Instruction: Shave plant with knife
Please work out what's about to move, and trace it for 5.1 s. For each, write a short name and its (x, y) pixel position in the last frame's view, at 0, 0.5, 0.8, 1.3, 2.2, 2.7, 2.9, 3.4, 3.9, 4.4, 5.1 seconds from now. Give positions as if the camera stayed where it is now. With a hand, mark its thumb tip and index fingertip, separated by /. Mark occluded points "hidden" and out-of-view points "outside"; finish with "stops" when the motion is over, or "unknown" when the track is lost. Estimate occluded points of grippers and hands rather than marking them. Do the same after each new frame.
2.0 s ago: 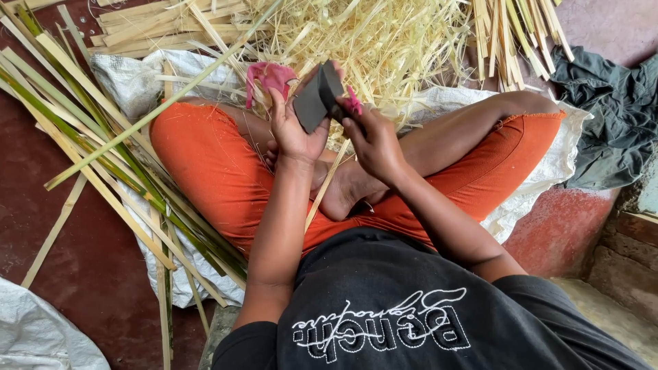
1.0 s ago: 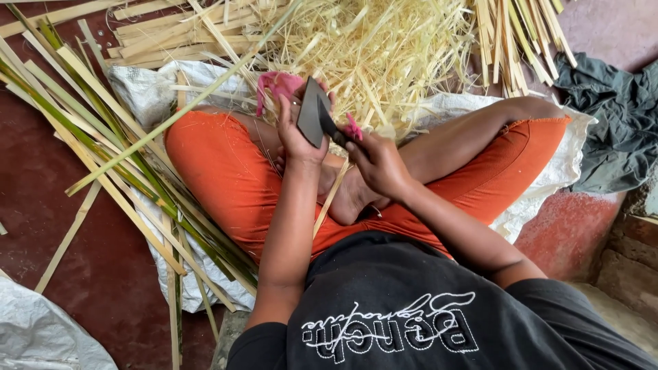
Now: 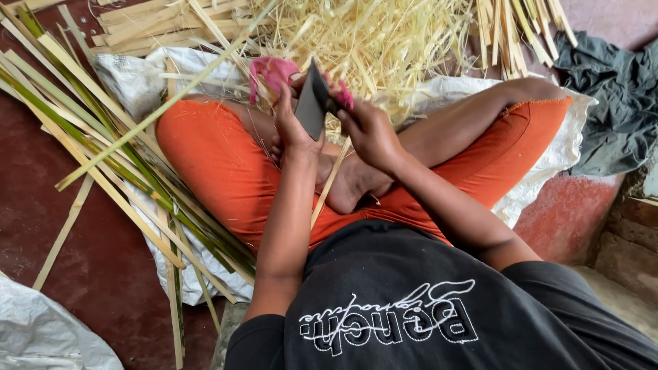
curved knife with wooden handle: (329, 102) (327, 106) (327, 108) (327, 112) (322, 109) (321, 116) (324, 136) (320, 115) (359, 118) (353, 124) (329, 115)
flat dark grey sharpening stone: (309, 105) (307, 106) (305, 104) (306, 102) (299, 105) (300, 107) (299, 101) (296, 102) (301, 98) (325, 103) (301, 86)
left hand: (280, 86)/(305, 79) (275, 83)/(305, 77) (273, 82)/(301, 75) (273, 81)/(301, 74) (264, 87)/(293, 79) (266, 88)/(294, 78) (262, 86)/(290, 77) (259, 84)/(288, 70) (292, 86)/(301, 67) (310, 101)/(314, 79) (276, 84)/(288, 51)
right hand: (335, 113)/(339, 123) (336, 116)/(331, 112) (333, 119)/(333, 129) (334, 125)/(337, 135) (328, 121)/(331, 131) (327, 130)/(328, 130) (337, 151)/(336, 148) (332, 127)/(322, 106) (371, 127)/(351, 126) (369, 129)/(353, 114) (344, 135)/(331, 111)

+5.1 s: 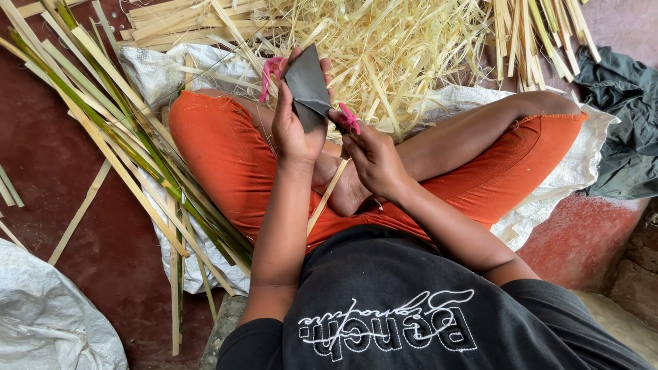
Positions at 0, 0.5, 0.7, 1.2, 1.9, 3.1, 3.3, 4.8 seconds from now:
curved knife with wooden handle: (332, 116) (325, 125) (325, 120) (364, 130) (359, 145) (331, 126) stops
flat dark grey sharpening stone: (307, 86) (300, 90) (303, 92) (295, 100) (336, 126) (302, 88) (295, 84) (308, 100)
left hand: (282, 82)/(297, 52) (277, 90)/(282, 62) (275, 84)/(276, 68) (275, 87)/(269, 64) (336, 121)/(346, 81) (270, 78)/(282, 46) (261, 75)/(276, 40) (278, 85)/(297, 77)
right hand: (346, 137)/(335, 112) (338, 145)/(327, 120) (330, 130)/(327, 133) (380, 135)/(361, 122) (375, 146)/(361, 152) (349, 153)/(340, 134) (346, 159)/(336, 125) (353, 147)/(347, 148)

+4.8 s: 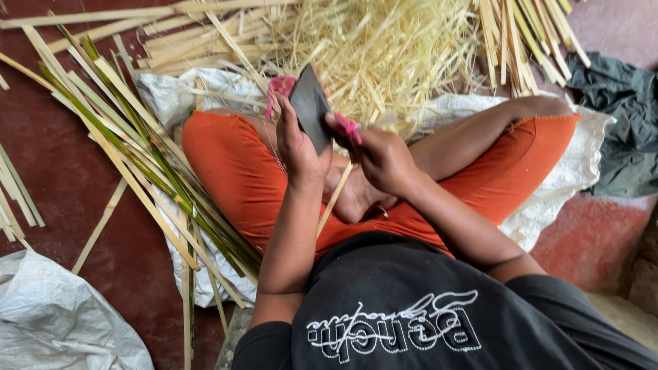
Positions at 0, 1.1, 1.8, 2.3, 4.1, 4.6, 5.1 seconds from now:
curved knife with wooden handle: (335, 132) (331, 128) (324, 120) (321, 141) (396, 136) (415, 127) (416, 127)
flat dark grey sharpening stone: (311, 108) (305, 105) (297, 102) (294, 107) hidden hidden hidden
left hand: (282, 95)/(300, 87) (274, 85)/(294, 78) (259, 85)/(287, 74) (269, 108)/(273, 57) outside unknown
right hand: (355, 149)/(349, 151) (355, 142)/(351, 144) (349, 138)/(347, 138) (345, 145)/(345, 158) (407, 118)/(388, 104) (422, 122)/(413, 95) (422, 121)/(417, 96)

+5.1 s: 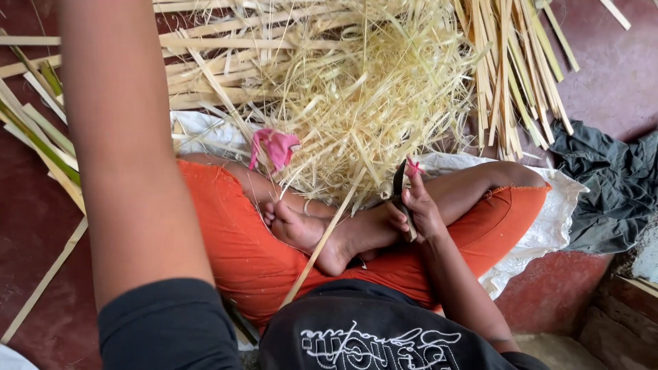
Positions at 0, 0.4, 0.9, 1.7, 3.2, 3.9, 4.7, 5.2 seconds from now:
curved knife with wooden handle: (400, 200) (397, 195) (364, 242) (338, 245) (365, 262) (349, 277) (371, 264) (365, 269)
long green bamboo strip: hidden hidden (219, 271) (309, 192) (356, 215) (322, 262) (356, 221) (346, 222)
left hand: (231, 13)/outside (202, 136)/(201, 125) (245, 193)/(259, 192) (293, 249)/(303, 254) (318, 271)/(323, 279) (322, 256)/(319, 259) (329, 278)/(330, 283) (320, 281)/(323, 287)
right hand: (406, 196)/(404, 168) (392, 181)/(397, 155) (356, 228)/(334, 195) (324, 229)/(309, 211) (358, 242)/(341, 219) (342, 269)/(334, 233) (357, 254)/(337, 231) (355, 254)/(341, 232)

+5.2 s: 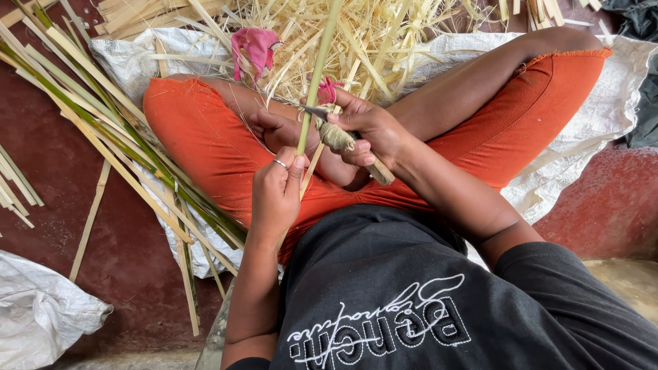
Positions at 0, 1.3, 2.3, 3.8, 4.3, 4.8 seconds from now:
curved knife with wooden handle: (349, 137) (353, 125) (374, 107) (386, 87) (377, 89) (381, 96)
long green bamboo strip: (317, 80) (335, 83) (346, 71) (310, 24) (332, 28) (330, 40)
left hand: (299, 154)/(307, 166) (304, 157)/(306, 166) (333, 113)/(331, 129) (348, 34)/(335, 61) (368, 61)/(338, 64) (356, 76)/(343, 61)
right hand: (335, 120)/(313, 93) (332, 110)/(315, 89) (356, 83)/(337, 49) (369, 93)/(423, 21) (369, 90)/(378, 55) (366, 99)/(403, 38)

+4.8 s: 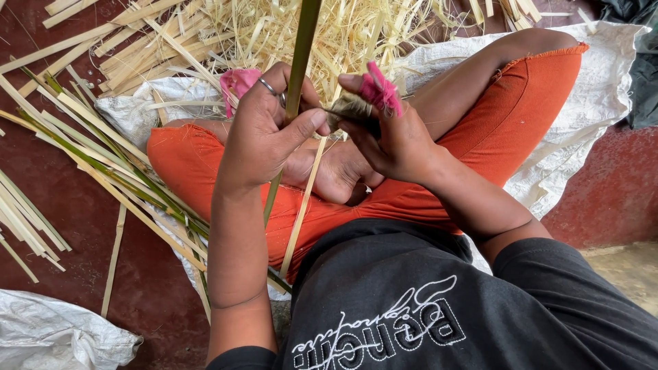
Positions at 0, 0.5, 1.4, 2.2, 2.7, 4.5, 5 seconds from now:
curved knife with wooden handle: (358, 120) (342, 139) (299, 147) (321, 143) (338, 115) hidden hidden
long green bamboo strip: (297, 82) (131, 121) (272, 104) (290, 90) (307, 84) (264, 73) (89, 104)
left hand: (326, 110)/(312, 99) outside (266, 173)/(234, 152) (282, 157)/(288, 166) (288, 174)/(285, 173) (228, 191)/(232, 195) (136, 190)/(128, 169)
right hand: (346, 123)/(368, 68) (330, 124)/(310, 101) (274, 133)/(259, 127) (305, 126)/(287, 109) (321, 102)/(305, 76) unknown

